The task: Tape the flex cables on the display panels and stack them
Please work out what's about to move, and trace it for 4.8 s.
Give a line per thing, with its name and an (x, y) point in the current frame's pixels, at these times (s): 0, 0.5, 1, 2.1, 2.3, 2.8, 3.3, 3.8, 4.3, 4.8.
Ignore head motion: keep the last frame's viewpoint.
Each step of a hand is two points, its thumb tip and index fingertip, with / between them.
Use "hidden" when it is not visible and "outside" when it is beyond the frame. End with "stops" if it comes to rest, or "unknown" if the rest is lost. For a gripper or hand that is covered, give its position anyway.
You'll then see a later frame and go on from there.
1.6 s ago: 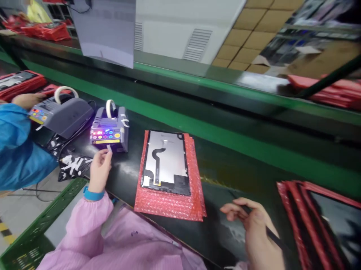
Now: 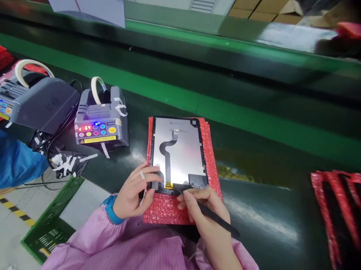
black tweezers: (208, 213) (204, 211) (203, 212) (178, 138) (176, 139) (283, 201) outside hidden (296, 197) (280, 185)
display panel on red bubble wrap: outside outside outside outside outside outside outside outside (180, 153) (177, 151)
white tape strip: (143, 177) (148, 181) (163, 192) (155, 147) (157, 147) (163, 150) (170, 154) (170, 154) hidden hidden
left hand: (150, 190)/(147, 181) (153, 191)/(153, 182) (159, 194)/(173, 185) (141, 166)/(160, 160) (142, 165)/(162, 158) outside outside outside/(359, 215) (169, 170)/(155, 143) (140, 164)/(132, 158)
right hand: (184, 192)/(190, 204) (180, 192)/(185, 203) (180, 190)/(187, 202) (155, 149)/(173, 140) (153, 147)/(171, 136) (253, 187)/(270, 198) outside unknown

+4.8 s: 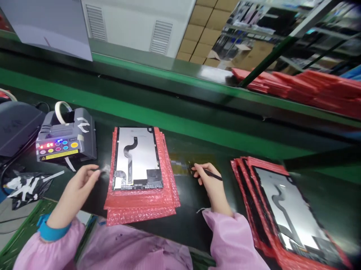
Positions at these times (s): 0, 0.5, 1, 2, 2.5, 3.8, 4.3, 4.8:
black tweezers: (209, 173) (203, 194) (158, 198) (154, 197) (166, 188) (138, 135) (223, 219) outside
white tape strip: (70, 164) (68, 164) (92, 174) (105, 154) (114, 171) (123, 152) (127, 151) (127, 151)
white tape strip: hidden hidden hidden (71, 166) (71, 166) (71, 166) (70, 163) (170, 197)
small yellow tape piece: hidden (172, 177) (129, 183) stops
left hand: (103, 172)/(99, 169) (76, 168)/(80, 173) (90, 180)/(92, 187) (128, 179)/(113, 160) (120, 188)/(123, 174) (122, 172)/(129, 163) (67, 165)/(77, 169) (180, 227)/(175, 210)
right hand: (194, 163)/(197, 170) (184, 179)/(188, 190) (141, 184)/(145, 195) (138, 182)/(143, 193) (149, 178)/(152, 180) (124, 137)/(140, 134) (201, 204)/(215, 215) outside

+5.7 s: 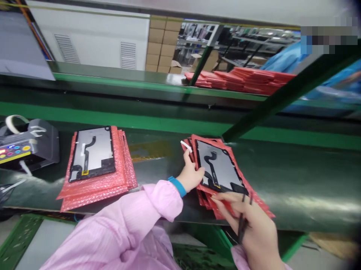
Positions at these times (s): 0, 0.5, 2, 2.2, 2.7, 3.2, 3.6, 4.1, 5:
black tweezers: (243, 220) (178, 162) (108, 184) (108, 184) (109, 183) (102, 173) (88, 148) (89, 145) (228, 220)
display panel on red bubble wrap: (220, 168) hidden (95, 156) stops
white tape strip: (186, 146) hidden (49, 184) (52, 184) (59, 184) (77, 187) (68, 156) (77, 154) (83, 152)
right hand: (218, 204)/(236, 222) (169, 151)/(168, 154) (99, 177)/(104, 186) (98, 177)/(104, 187) (98, 177)/(105, 187) (83, 185)/(97, 186) (69, 159)/(95, 152) (73, 155)/(92, 148) (207, 204)/(219, 216)

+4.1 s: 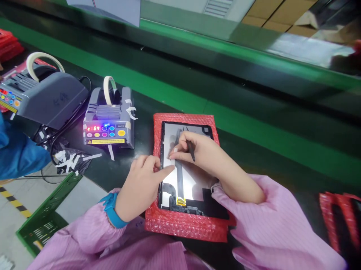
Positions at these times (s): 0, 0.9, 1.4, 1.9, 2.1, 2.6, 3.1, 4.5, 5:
black tweezers: (190, 148) outside hidden outside outside (305, 212) (324, 235) (230, 241) (229, 241)
display panel on red bubble wrap: outside outside outside (209, 160) (185, 158) (195, 165) stops
white tape strip: (172, 157) (186, 160) (186, 160) hidden hidden hidden hidden hidden hidden
white tape strip: (111, 152) (111, 152) (111, 152) (111, 152) (111, 152) (111, 152) (105, 155) (164, 223) (165, 226)
small yellow tape piece: hidden hidden hidden hidden hidden hidden (273, 196) (185, 199) (185, 199)
left hand: (150, 176)/(173, 168) outside outside (227, 232)/(193, 173) (189, 194)/(172, 159) (123, 168)/(117, 166) (116, 164)/(112, 168) (165, 205)/(186, 197) (164, 205)/(186, 199)
right hand: (165, 156)/(186, 150) outside outside unknown

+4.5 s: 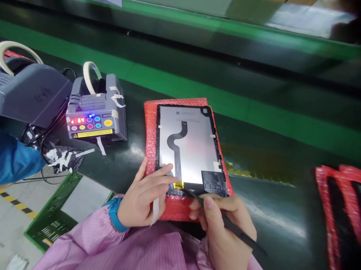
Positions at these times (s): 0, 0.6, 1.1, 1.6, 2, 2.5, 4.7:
black tweezers: (225, 221) (224, 221) (225, 222) (258, 230) (195, 134) (190, 128) (316, 40)
display panel on red bubble wrap: (189, 149) (189, 149) (189, 149) (189, 149) (189, 149) (189, 149) (227, 70)
white tape strip: (155, 210) (157, 213) (171, 224) (217, 232) (172, 139) (167, 143) hidden
left hand: (159, 193)/(176, 182) (159, 194)/(176, 184) (164, 198)/(185, 190) (191, 262)/(224, 257) (162, 189)/(180, 188) (163, 159)/(170, 154) (208, 40)/(203, 43)
right hand: (204, 197)/(208, 213) (203, 198)/(205, 212) (203, 196)/(207, 210) (209, 239)/(256, 260) (164, 141)/(194, 140) (159, 134)/(185, 131) (280, 49)/(300, 45)

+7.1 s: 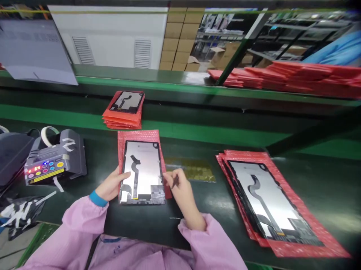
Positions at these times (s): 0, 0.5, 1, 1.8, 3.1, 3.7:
black tweezers: (175, 181) (187, 174) (186, 175) (155, 210) (147, 218) (147, 218)
display panel on red bubble wrap: (142, 172) (135, 174) stops
white tape strip: (58, 184) (58, 184) (60, 179) (77, 189) (113, 202) (115, 201)
left hand: (134, 174)/(132, 163) (106, 180)/(103, 172) (64, 177)/(72, 183) (85, 194)/(94, 199) (118, 211)/(126, 194) (119, 211)/(126, 195)
right hand: (167, 174)/(174, 179) (178, 165)/(183, 172) (178, 165)/(186, 173) (148, 199)/(150, 210) (139, 205)/(141, 217) (140, 205)/(141, 216)

